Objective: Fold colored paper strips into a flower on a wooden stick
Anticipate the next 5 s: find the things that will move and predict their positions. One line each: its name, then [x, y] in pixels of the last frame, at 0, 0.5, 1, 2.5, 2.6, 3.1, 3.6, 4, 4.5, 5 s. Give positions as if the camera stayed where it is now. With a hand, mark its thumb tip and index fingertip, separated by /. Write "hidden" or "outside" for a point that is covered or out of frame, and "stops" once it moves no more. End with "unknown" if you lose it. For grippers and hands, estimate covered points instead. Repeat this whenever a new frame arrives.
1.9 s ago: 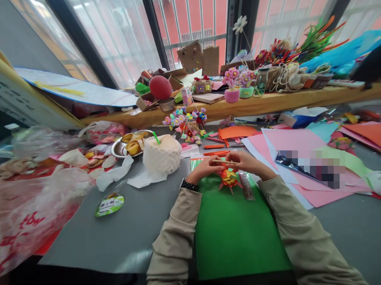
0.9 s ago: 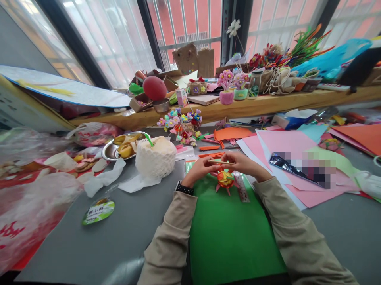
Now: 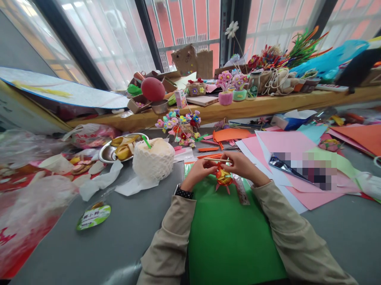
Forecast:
orange and yellow paper flower: [224, 177] [223, 176] [222, 164] stops
thin wooden stick: [219, 160] [220, 158] [226, 149] [220, 163] [222, 158] [222, 166] [222, 152] [221, 148] [222, 156] [220, 156]
left hand: [219, 169]/[218, 166] [220, 168]/[217, 166] [223, 165]/[221, 158] [222, 163]/[222, 159] [221, 163]/[221, 158] [223, 165]/[221, 158] [222, 164]/[220, 156] [225, 165]/[221, 156] [225, 165]/[223, 157] [225, 165]/[223, 159]
right hand: [223, 166]/[223, 165] [220, 164]/[221, 164] [225, 152]/[223, 150] [225, 158]/[223, 158] [224, 158]/[221, 157] [225, 158]/[221, 158] [225, 156]/[224, 158] [228, 157]/[227, 159] [226, 158]/[220, 154] [225, 159]/[220, 157]

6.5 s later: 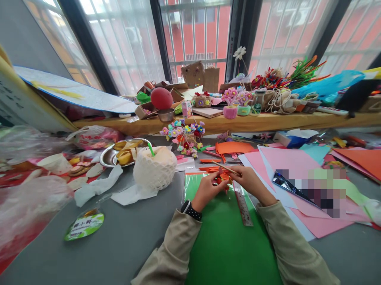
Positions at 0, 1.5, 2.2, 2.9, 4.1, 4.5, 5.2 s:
orange and yellow paper flower: [223, 178] [225, 175] [220, 173] [223, 177] [220, 167] [218, 166] [218, 170]
thin wooden stick: [226, 168] [232, 167] [234, 170] [240, 166] [235, 163] [230, 164] [235, 173]
left hand: [229, 181]/[226, 172] [228, 184]/[224, 168] [226, 180]/[221, 164] [230, 188]/[227, 169] [222, 175]/[212, 159] [219, 171]/[212, 157] [225, 178]/[218, 163]
right hand: [229, 173]/[222, 171] [231, 172]/[227, 170] [233, 173]/[222, 168] [231, 177]/[230, 175] [226, 170]/[230, 169] [225, 171]/[226, 169] [227, 174]/[227, 173]

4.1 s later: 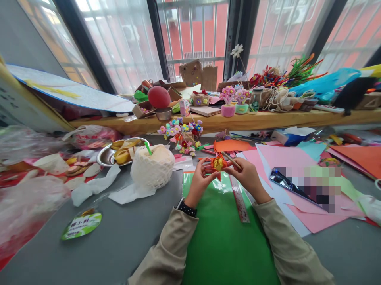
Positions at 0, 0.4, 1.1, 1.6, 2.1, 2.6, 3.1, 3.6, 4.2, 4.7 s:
thin wooden stick: [232, 161] [228, 162] [232, 171] [236, 174] [235, 174] [234, 176] [234, 174] [237, 177] [235, 177] [234, 175]
left hand: [219, 173]/[209, 157] [217, 169]/[209, 155] [222, 176]/[216, 162] [225, 176]/[219, 159] [222, 175]/[216, 157] [223, 178]/[220, 161] [222, 178]/[217, 162] stops
right hand: [224, 168]/[228, 167] [222, 169]/[223, 167] [224, 172]/[225, 171] [221, 174]/[224, 172] [220, 173]/[223, 171] [219, 176]/[223, 175] [221, 174]/[220, 172] stops

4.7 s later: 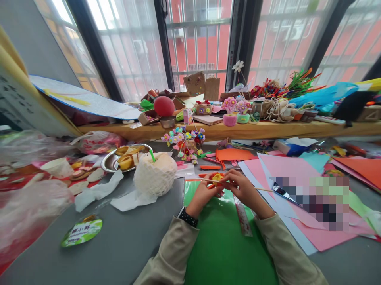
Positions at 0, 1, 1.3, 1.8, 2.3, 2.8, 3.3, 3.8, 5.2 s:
thin wooden stick: [236, 184] [240, 183] [242, 184] [242, 185] [241, 183] [242, 186] [242, 185] [241, 188] [229, 191]
left hand: [226, 187]/[219, 173] [217, 179]/[216, 173] [219, 183]/[220, 180] [217, 185]/[219, 184] [217, 185]/[220, 184] [218, 186]/[220, 186] [218, 186]/[220, 186] [217, 186]/[221, 185] [205, 168]/[215, 169]
right hand: [225, 184]/[221, 184] [226, 180]/[223, 181] [224, 183]/[220, 184] [222, 185]/[219, 186] [222, 185]/[219, 186] [221, 187]/[220, 187] [222, 186]/[222, 188] [221, 186]/[223, 187] [219, 190]/[225, 195]

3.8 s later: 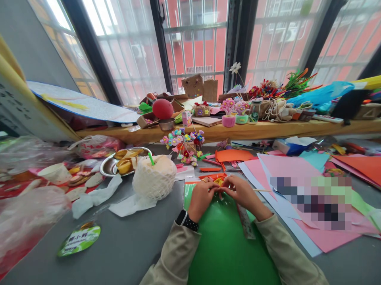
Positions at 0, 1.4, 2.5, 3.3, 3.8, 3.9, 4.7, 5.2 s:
thin wooden stick: [242, 189] [230, 193] [230, 189] [230, 186] [231, 184] [231, 183] [224, 182] [224, 180]
left hand: [218, 188]/[221, 187] [205, 170]/[215, 171] [212, 176]/[220, 175] [206, 171]/[219, 168] [206, 172]/[220, 170] [208, 174]/[220, 169] [212, 178]/[222, 178] [217, 182]/[224, 179]
right hand: [221, 188]/[224, 189] [220, 192]/[226, 197] [220, 190]/[224, 192] [221, 191]/[227, 191] [220, 188]/[224, 187] [220, 188]/[224, 187] [221, 191]/[220, 173] [220, 194]/[220, 175]

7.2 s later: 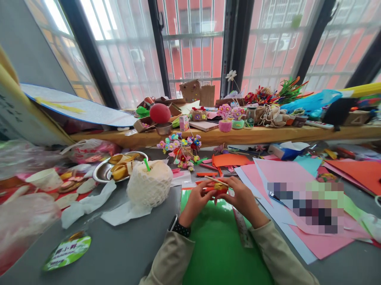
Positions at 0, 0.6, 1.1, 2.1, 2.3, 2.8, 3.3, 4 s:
orange and yellow paper flower: [219, 188] [219, 188] [218, 192] [220, 197] [221, 198] [221, 202] [220, 205] [221, 207]
thin wooden stick: [218, 181] [218, 180] [224, 181] [228, 181] [227, 181] [228, 186] [226, 188] [224, 194]
left hand: [217, 192]/[216, 182] [211, 184]/[211, 183] [215, 188]/[215, 181] [217, 191]/[216, 187] [218, 191]/[215, 188] [219, 193]/[217, 192] [217, 193]/[216, 191] [220, 197]/[217, 193]
right hand: [218, 196]/[219, 180] [217, 195]/[220, 180] [222, 186]/[221, 179] [220, 188]/[221, 189] [220, 188]/[222, 191] [221, 191]/[223, 193] [221, 191]/[221, 190] [218, 195]/[222, 193]

